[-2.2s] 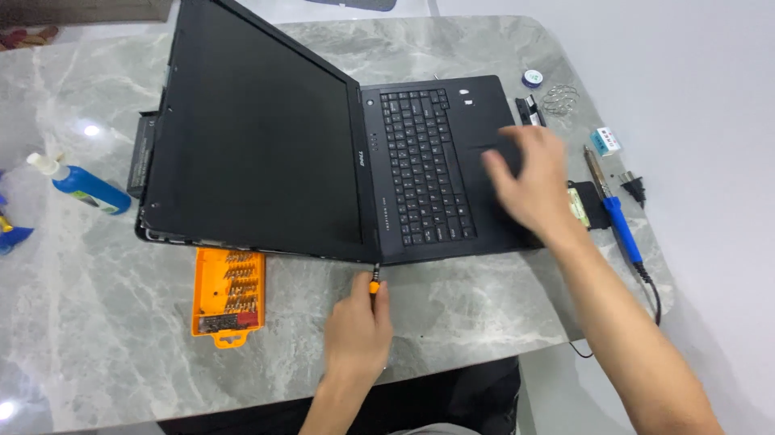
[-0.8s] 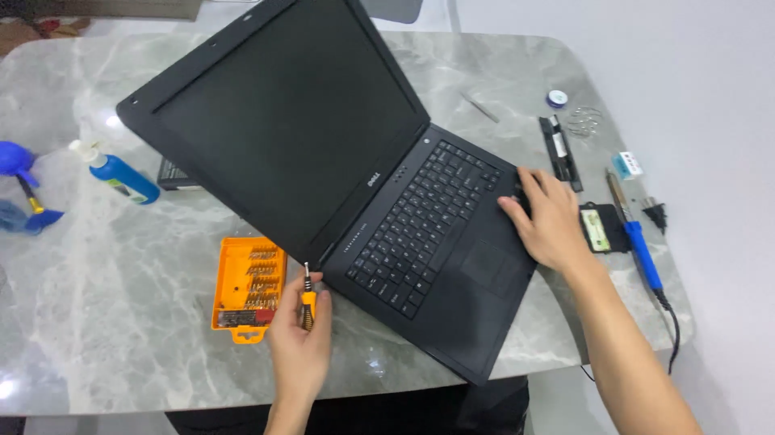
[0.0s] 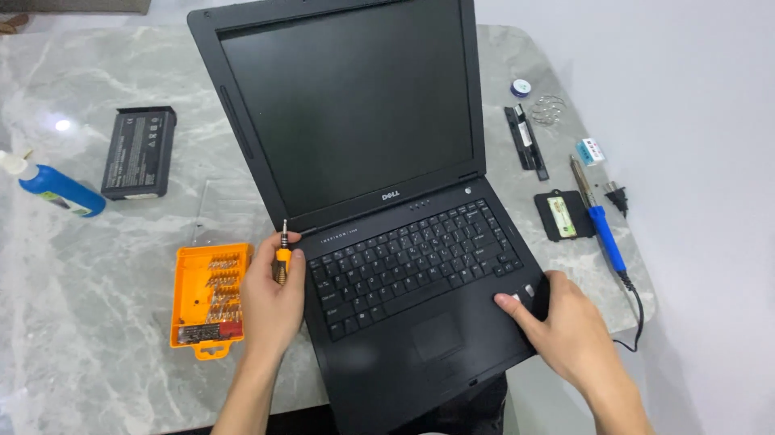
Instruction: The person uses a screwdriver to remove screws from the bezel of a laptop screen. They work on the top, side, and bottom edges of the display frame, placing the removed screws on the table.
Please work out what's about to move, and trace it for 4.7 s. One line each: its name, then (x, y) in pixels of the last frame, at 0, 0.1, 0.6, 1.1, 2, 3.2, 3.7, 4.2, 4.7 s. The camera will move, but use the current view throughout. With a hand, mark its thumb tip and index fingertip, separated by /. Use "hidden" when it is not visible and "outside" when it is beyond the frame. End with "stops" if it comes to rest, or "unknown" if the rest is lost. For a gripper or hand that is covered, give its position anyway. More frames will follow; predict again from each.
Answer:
black Dell laptop: (390, 203) (392, 203) (396, 201) (394, 203) (389, 205) (398, 190) (406, 154) (412, 147) (413, 140)
orange and black screwdriver: (283, 256) (288, 254) (346, 212) (368, 168) (370, 174) outside outside outside outside
left hand: (298, 254)/(301, 237) (303, 252)/(305, 230) (349, 220)/(342, 208) (366, 165)/(368, 165) (368, 151)/(361, 142) outside outside outside outside
right hand: (500, 294)/(538, 289) (501, 295)/(536, 292) (469, 122)/(495, 97) (386, 203)/(393, 187) (380, 209)/(393, 190) outside outside outside outside

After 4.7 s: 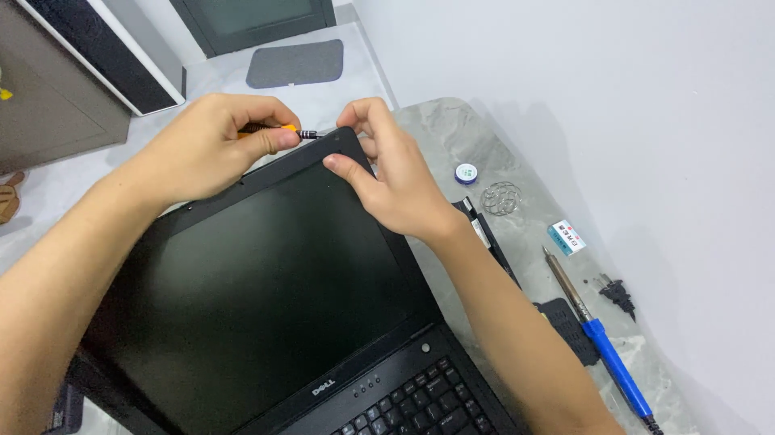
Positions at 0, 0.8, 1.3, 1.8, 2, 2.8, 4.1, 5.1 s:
black Dell laptop: (312, 354) (316, 355) (314, 357) (315, 359) (318, 359) (316, 360) (300, 370) (306, 375)
orange and black screwdriver: (285, 129) (274, 131) (290, 137) (301, 151) (300, 152) (305, 154) (303, 146) (300, 145)
left hand: (295, 137)/(293, 152) (291, 125)/(282, 155) (313, 177)/(295, 159) (304, 171)/(296, 149) (302, 169)/(297, 148) (307, 166)/(299, 148) (307, 172)/(287, 149) (305, 174)/(287, 148)
right hand: (329, 158)/(341, 134) (330, 157)/(344, 136) (324, 161)/(338, 135) (340, 164)/(346, 128) (343, 164)/(351, 137) (348, 159)/(352, 107) (338, 157)/(355, 94) (338, 156)/(335, 107)

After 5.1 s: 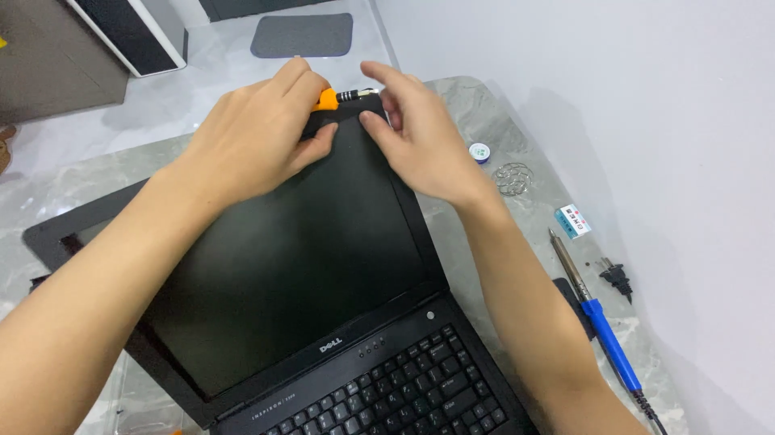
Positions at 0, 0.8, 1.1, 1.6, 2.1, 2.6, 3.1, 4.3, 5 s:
black Dell laptop: (323, 324) (329, 322) (329, 331) (344, 321) (339, 338) (363, 318) (376, 307) (379, 312) (458, 416)
orange and black screwdriver: (327, 99) (421, 48) (497, 81) (538, 401) outside outside outside outside outside
left hand: (330, 130)/(314, 101) (329, 128)/(321, 106) (320, 201)/(299, 142) outside outside outside outside/(211, 413) (140, 410)/(185, 345) outside
right hand: (366, 113)/(366, 63) (450, 33)/(435, 32) (512, 25)/(487, 44) (498, 393)/(508, 368) outside outside outside outside outside

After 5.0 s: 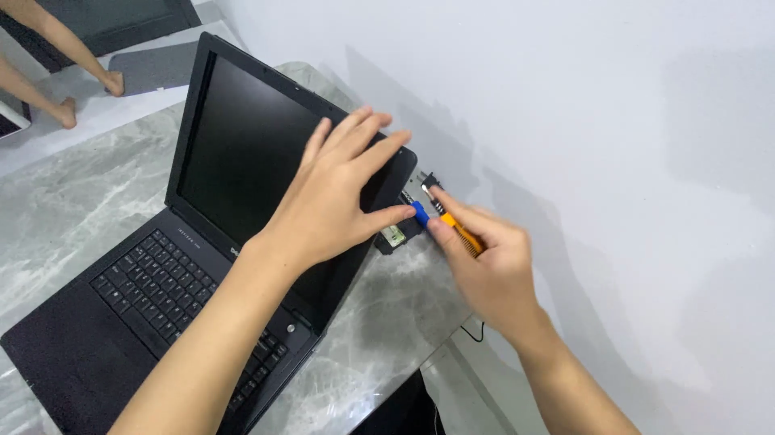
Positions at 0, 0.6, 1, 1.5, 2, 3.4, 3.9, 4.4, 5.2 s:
black Dell laptop: (230, 251) (225, 250) (228, 249) (230, 259) (229, 260) (226, 259) (227, 261) (222, 263) (220, 264)
orange and black screwdriver: (454, 224) (457, 192) (451, 190) (446, 177) (439, 185) (441, 174) (417, 183) (422, 191) (430, 194)
left hand: (410, 212)/(407, 137) (401, 195)/(393, 146) (406, 200)/(401, 157) (406, 181)/(400, 161) (402, 182)/(396, 165) (402, 179)/(397, 164) (398, 180)/(397, 166) (394, 180)/(392, 169) (387, 177)/(387, 168)
right hand: (435, 223)/(433, 192) (436, 177)/(415, 170) (434, 184)/(420, 165) (443, 180)/(430, 183) (426, 195)/(405, 193) (436, 179)/(416, 173) (435, 189)/(447, 209) (419, 191)/(405, 193) (413, 188)/(405, 205)

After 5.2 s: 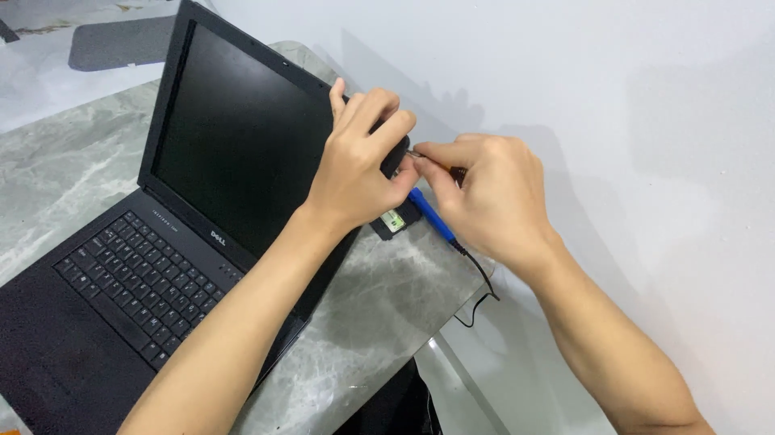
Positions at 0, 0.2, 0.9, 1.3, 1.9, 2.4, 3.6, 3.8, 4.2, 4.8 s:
black Dell laptop: (217, 240) (218, 240) (219, 240) (219, 243) (227, 235) (227, 240) (194, 284) (206, 277) (206, 277) (184, 295)
orange and black screwdriver: (448, 169) (449, 165) (414, 159) (443, 164) (456, 145) (444, 167) (432, 373) outside (220, 432) (75, 385)
left hand: (401, 152)/(403, 140) (403, 151)/(401, 143) (397, 151)/(400, 147) (396, 151)/(391, 148) (424, 143)/(422, 139) (307, 352)/(239, 304) (172, 432)/(155, 399) outside (248, 422)/(240, 428) (112, 372)/(93, 400)
right hand: (430, 163)/(421, 180) (421, 162)/(407, 155) (431, 164)/(438, 195) (410, 162)/(400, 157) (441, 146)/(422, 131) (417, 162)/(444, 189) (423, 357)/(406, 374) outside (415, 389)/(438, 339) (335, 360)/(339, 332)

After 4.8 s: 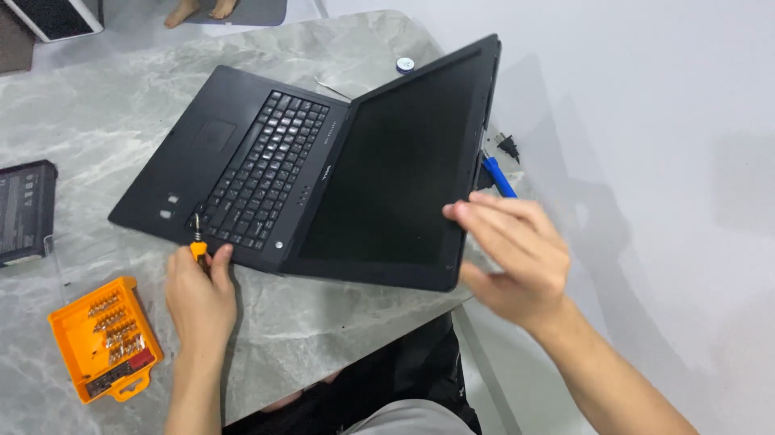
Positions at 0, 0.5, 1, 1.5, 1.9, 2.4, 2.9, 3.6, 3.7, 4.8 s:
black Dell laptop: (323, 176) (295, 184) (283, 188) (279, 191) (278, 192) (287, 187) (286, 174) (290, 165) (287, 164) (271, 164)
orange and black screwdriver: (199, 250) (351, 321) (328, 342) (328, 347) (354, 344) (355, 370) (377, 326) (377, 310) (385, 306) (392, 297)
left hand: (225, 248)/(207, 266) (353, 328)/(357, 295) (342, 343)/(338, 302) (339, 345)/(340, 310) (354, 340)/(347, 314) (379, 338)/(369, 323) (386, 339)/(373, 286) (398, 310)/(409, 312) (408, 302)/(421, 293) (406, 288)/(419, 289)
right hand: (442, 242)/(458, 212) (427, 254)/(412, 238) (388, 237)/(382, 227) (376, 224)/(382, 224) (391, 240)/(388, 227) (412, 301)/(422, 275) (427, 276)/(424, 260) (425, 224)/(396, 208) (419, 221)/(388, 209) (399, 220)/(377, 206)

